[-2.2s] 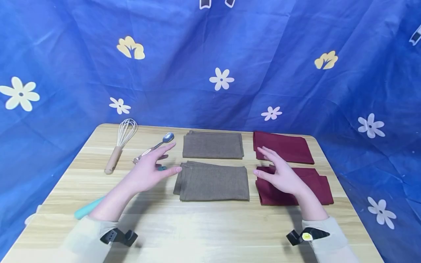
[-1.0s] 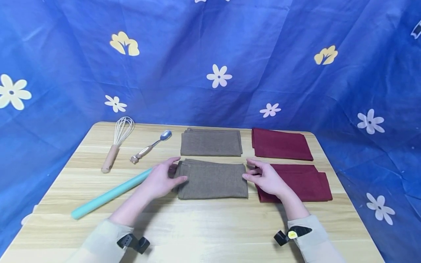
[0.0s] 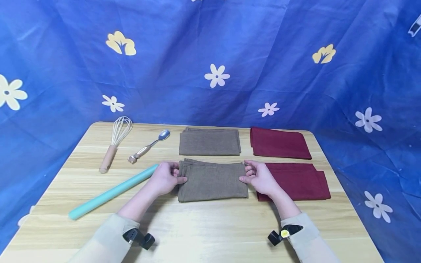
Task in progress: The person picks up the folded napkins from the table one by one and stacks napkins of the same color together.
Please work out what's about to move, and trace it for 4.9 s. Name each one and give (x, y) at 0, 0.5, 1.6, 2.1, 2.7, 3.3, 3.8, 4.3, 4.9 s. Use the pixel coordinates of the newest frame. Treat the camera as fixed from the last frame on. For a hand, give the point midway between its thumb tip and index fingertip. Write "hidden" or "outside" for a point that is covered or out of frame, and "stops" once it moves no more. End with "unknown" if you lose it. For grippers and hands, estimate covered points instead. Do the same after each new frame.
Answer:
folded gray-brown napkin: (213, 181) (213, 181) (213, 178) (214, 170) (215, 155) (213, 145) (211, 142) stops
left hand: (172, 175) (173, 175) (171, 167) (171, 158) (172, 144) (170, 134) stops
right hand: (231, 170) (230, 170) (231, 166) (233, 158) (234, 144) (230, 136) (227, 132) stops

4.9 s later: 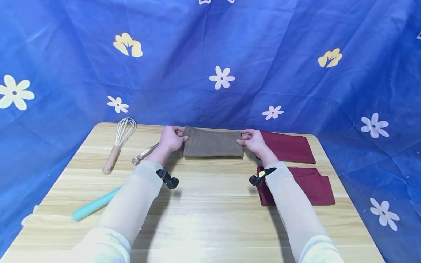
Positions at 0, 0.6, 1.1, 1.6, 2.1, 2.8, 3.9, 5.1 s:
left hand: (175, 133) (174, 137) (174, 137) (172, 138) (171, 138) (178, 142) (206, 162) (240, 174)
right hand: (227, 136) (227, 136) (228, 136) (230, 138) (232, 139) (235, 142) (270, 153) (309, 166)

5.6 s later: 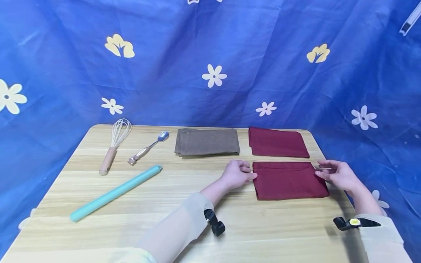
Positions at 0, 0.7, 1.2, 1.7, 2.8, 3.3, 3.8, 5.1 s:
folded burgundy napkin: (289, 180) (293, 182) (294, 183) (295, 182) (289, 159) (287, 149) (281, 143) (279, 142)
left hand: (243, 171) (249, 174) (254, 178) (252, 176) (249, 153) (246, 142) (243, 135) (241, 139)
right hand: (307, 169) (305, 175) (306, 177) (307, 175) (305, 153) (301, 144) (297, 139) (295, 141)

